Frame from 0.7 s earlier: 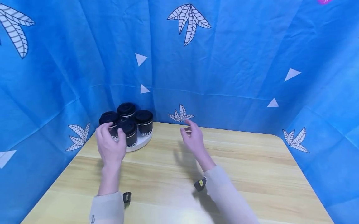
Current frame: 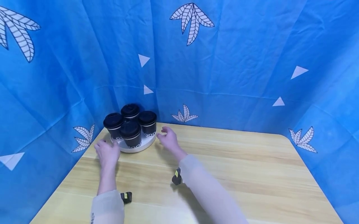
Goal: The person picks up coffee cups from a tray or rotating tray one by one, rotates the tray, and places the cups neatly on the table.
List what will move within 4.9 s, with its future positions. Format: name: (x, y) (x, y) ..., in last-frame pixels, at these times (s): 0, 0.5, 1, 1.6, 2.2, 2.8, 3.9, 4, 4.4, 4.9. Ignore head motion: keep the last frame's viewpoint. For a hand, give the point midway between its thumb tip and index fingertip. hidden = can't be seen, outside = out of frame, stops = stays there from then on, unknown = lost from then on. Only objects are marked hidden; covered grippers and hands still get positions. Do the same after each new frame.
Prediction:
round white tray: (133, 139) (133, 139) (135, 140) (153, 141) (171, 142) (186, 146) (201, 151) stops
black lidded coffee cup: (148, 123) (148, 123) (152, 124) (169, 127) (187, 130) (202, 136) (217, 144) stops
black lidded coffee cup: (131, 114) (131, 114) (134, 115) (153, 116) (173, 117) (189, 120) (207, 125) stops
black lidded coffee cup: (114, 126) (114, 126) (118, 126) (136, 125) (155, 124) (171, 124) (188, 127) stops
black lidded coffee cup: (131, 134) (132, 134) (134, 135) (150, 136) (168, 138) (181, 141) (195, 146) stops
left hand: (105, 141) (116, 147) (118, 148) (135, 147) (152, 147) (165, 143) (178, 148) (178, 147) (177, 144) (177, 142)
right hand: (157, 131) (153, 134) (155, 135) (171, 138) (188, 142) (200, 147) (221, 146) (223, 143) (225, 137) (219, 143)

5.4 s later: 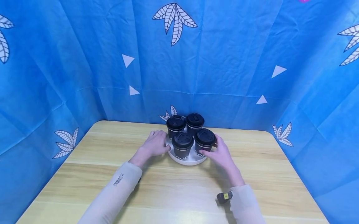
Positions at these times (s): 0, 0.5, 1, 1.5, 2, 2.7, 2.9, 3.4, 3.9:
black lidded coffee cup: (204, 142) (205, 142) (205, 142) (205, 139) (209, 136) (221, 131) (226, 129) (239, 127) (249, 129)
right hand: (204, 143) (202, 144) (202, 143) (203, 140) (207, 137) (219, 131) (224, 130) (237, 128) (248, 129)

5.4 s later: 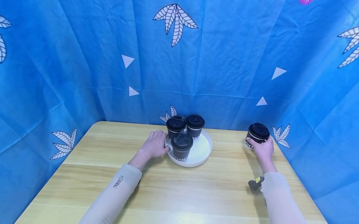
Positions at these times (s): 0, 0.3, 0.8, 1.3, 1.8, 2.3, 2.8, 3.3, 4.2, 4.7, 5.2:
black lidded coffee cup: (195, 126) (195, 126) (195, 126) (195, 126) (195, 126) (195, 126) (197, 127) (198, 128) (202, 131) (203, 133) (204, 135)
black lidded coffee cup: (176, 127) (176, 127) (176, 127) (176, 127) (176, 127) (176, 126) (177, 125) (179, 124) (184, 123) (187, 123) (190, 123)
black lidded coffee cup: (182, 147) (182, 147) (182, 147) (182, 147) (182, 147) (181, 146) (180, 144) (177, 143) (175, 139) (174, 137) (174, 134)
right hand: (257, 136) (262, 134) (257, 123) (230, 126) (214, 133) (211, 139) (210, 142) (209, 146) (212, 141) (211, 142) (209, 146)

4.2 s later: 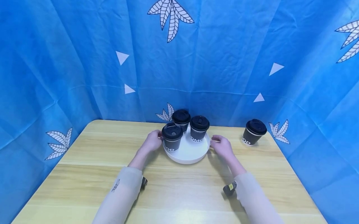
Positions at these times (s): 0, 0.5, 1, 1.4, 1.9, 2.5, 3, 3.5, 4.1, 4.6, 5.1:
black lidded coffee cup: (199, 128) (200, 130) (202, 132) (202, 134) (202, 135) (202, 135) (202, 136) (210, 130) (225, 129) (231, 132) (232, 133)
black lidded coffee cup: (181, 121) (184, 121) (187, 121) (189, 122) stops
black lidded coffee cup: (172, 137) (171, 135) (171, 132) (172, 130) stops
right hand: (210, 139) (208, 139) (207, 143) (207, 146) (205, 137) (199, 134) (199, 134) (208, 130) (223, 128) (229, 131) (230, 132)

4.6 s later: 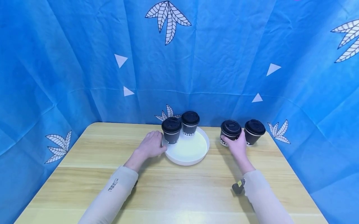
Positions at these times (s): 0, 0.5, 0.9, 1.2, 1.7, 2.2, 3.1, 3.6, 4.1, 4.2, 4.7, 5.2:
black lidded coffee cup: (190, 123) (190, 123) (190, 123) (190, 123) (190, 123) (191, 123) (197, 126) (199, 128) (202, 131) (202, 132) (203, 137) (203, 138)
black lidded coffee cup: (172, 131) (172, 131) (172, 131) (172, 131) (172, 130) (172, 129) (176, 125) (179, 124) (183, 123) (183, 123) (188, 123) (189, 123)
right hand: (228, 132) (229, 133) (237, 132) (230, 129) (207, 139) (206, 144) (206, 145) (208, 140) (206, 145) (206, 146) (203, 150) (207, 139)

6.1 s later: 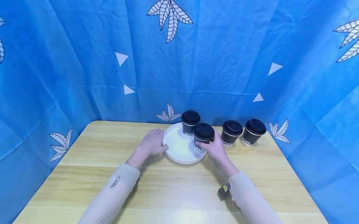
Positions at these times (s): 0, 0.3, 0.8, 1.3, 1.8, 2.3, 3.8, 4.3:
black lidded coffee cup: (203, 137) (205, 135) (214, 137) (233, 145) (254, 152) (262, 154) stops
right hand: (200, 135) (202, 134) (213, 136) (231, 143) (253, 150) (262, 154) (211, 139) (206, 144)

